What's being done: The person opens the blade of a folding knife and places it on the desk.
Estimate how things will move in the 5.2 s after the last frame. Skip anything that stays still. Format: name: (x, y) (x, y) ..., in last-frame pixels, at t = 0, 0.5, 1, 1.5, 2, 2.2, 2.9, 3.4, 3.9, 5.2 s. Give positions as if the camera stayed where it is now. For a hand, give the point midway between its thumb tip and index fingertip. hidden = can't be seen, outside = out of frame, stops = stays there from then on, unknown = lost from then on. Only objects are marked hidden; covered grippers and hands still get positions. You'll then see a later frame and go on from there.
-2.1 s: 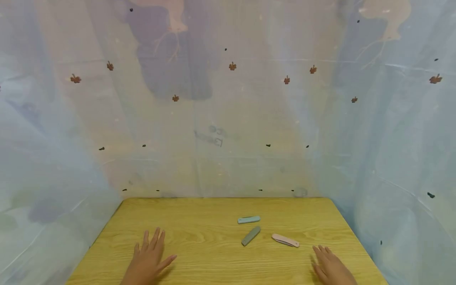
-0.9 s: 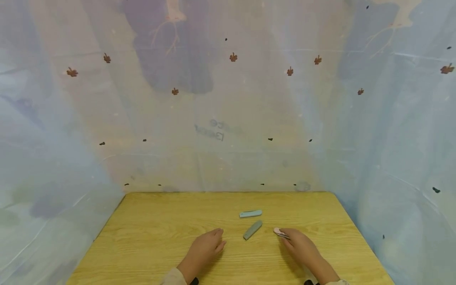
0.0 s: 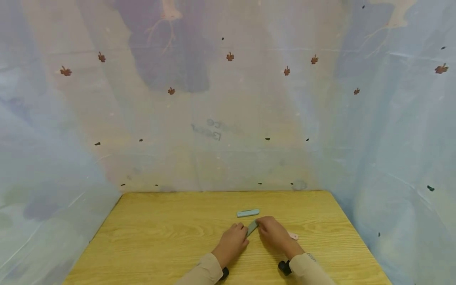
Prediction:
gray-green folding knife: (252, 228) (252, 226) (248, 234) (246, 228) (245, 217) (244, 215) (243, 217) (241, 220) (241, 230) (234, 237)
left hand: (245, 238) (243, 236) (238, 242) (242, 235) (243, 220) (242, 219) (240, 221) (238, 224) (237, 233) (227, 231)
right hand: (255, 225) (253, 225) (249, 233) (246, 222) (246, 215) (245, 214) (243, 214) (243, 219) (243, 228) (247, 233)

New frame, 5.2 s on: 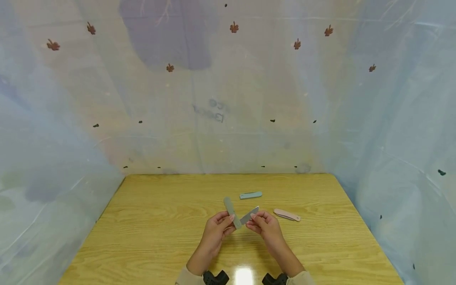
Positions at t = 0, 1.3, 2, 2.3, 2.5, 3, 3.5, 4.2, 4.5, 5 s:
gray-green folding knife: (237, 221) (234, 217) (232, 215) (231, 213) (231, 213) (230, 215) (227, 215) (225, 207) (222, 205) (218, 204)
left hand: (230, 216) (222, 214) (218, 215) (218, 214) (218, 214) (217, 214) (214, 211) (213, 206) (210, 206) (206, 206)
right hand: (250, 217) (249, 218) (245, 220) (243, 220) (243, 220) (242, 225) (240, 227) (240, 215) (238, 209) (233, 203)

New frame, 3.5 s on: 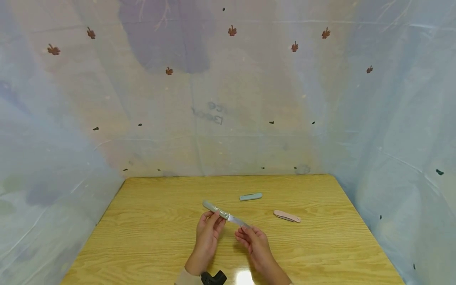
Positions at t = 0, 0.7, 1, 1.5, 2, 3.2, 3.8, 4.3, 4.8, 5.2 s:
gray-green folding knife: (227, 216) (225, 209) (222, 206) (218, 206) stops
left hand: (214, 213) (213, 208) (210, 208) (206, 208) (207, 206) (224, 207) (252, 211) (270, 212) stops
right hand: (240, 229) (240, 217) (238, 210) (232, 205) (232, 204) (247, 199) (292, 197) (303, 206) (298, 214) (295, 214)

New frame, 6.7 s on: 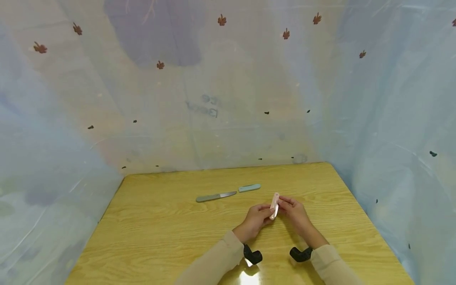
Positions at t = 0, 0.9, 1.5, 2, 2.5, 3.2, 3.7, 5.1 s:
pink folding knife: (274, 206) (270, 207) (265, 207) (262, 208) (258, 210) (257, 210) (256, 209) (252, 218)
left hand: (272, 209) (267, 211) (262, 211) (258, 211) (254, 213) (252, 215) (248, 217) (237, 226)
right hand: (277, 200) (270, 210) (265, 211) (263, 211) (258, 214) (260, 215) (261, 216) (262, 223)

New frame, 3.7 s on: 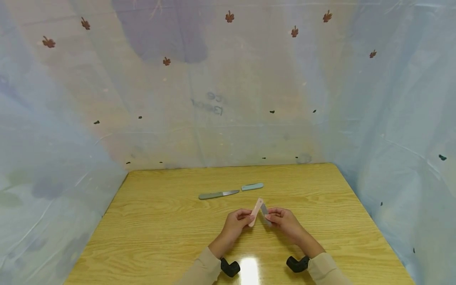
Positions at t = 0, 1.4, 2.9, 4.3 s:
pink folding knife: (259, 207) (255, 216) (252, 244) (250, 230)
left hand: (251, 216) (240, 225) (234, 246) (234, 227)
right hand: (264, 215) (265, 222) (264, 239) (261, 232)

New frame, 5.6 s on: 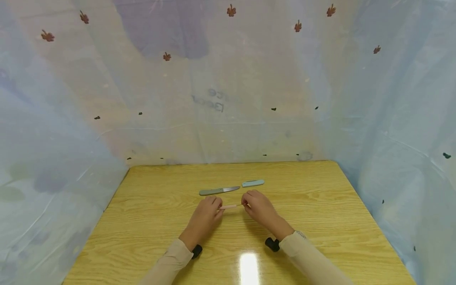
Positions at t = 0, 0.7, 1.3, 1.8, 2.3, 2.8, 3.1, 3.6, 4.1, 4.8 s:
pink folding knife: (232, 207) (220, 205) (216, 204) (215, 204) (218, 201) (217, 200) (221, 200) stops
left hand: (220, 210) (210, 206) (209, 200) (210, 202) (209, 202) (208, 203) (211, 202) (224, 195) (242, 189) (250, 187)
right hand: (241, 206) (232, 201) (226, 198) (226, 199) (227, 200) (227, 200) (231, 197) (254, 188) (261, 183) (260, 184)

